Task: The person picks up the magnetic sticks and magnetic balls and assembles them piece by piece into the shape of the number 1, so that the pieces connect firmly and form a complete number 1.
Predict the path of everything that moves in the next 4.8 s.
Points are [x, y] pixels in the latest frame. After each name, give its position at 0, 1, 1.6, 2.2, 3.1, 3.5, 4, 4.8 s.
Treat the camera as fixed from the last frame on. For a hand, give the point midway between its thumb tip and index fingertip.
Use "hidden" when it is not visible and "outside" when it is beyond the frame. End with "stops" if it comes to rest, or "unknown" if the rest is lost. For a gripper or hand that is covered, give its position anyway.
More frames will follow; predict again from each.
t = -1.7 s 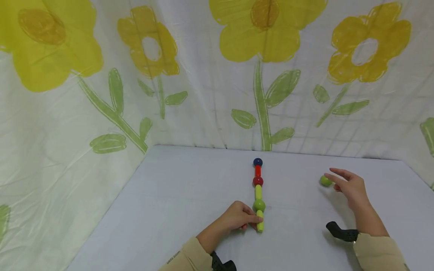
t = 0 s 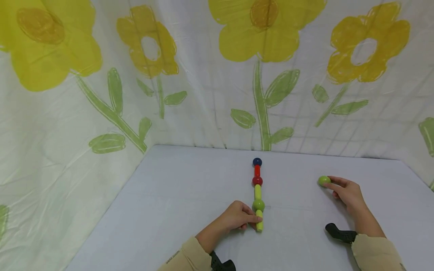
green magnetic ball: [324, 181] [321, 182] [315, 186] [302, 195] [284, 215] [275, 225] [265, 236] [261, 238]
right hand: [324, 181] [321, 181] [315, 186] [302, 195] [284, 216] [275, 225] [263, 235] [260, 236]

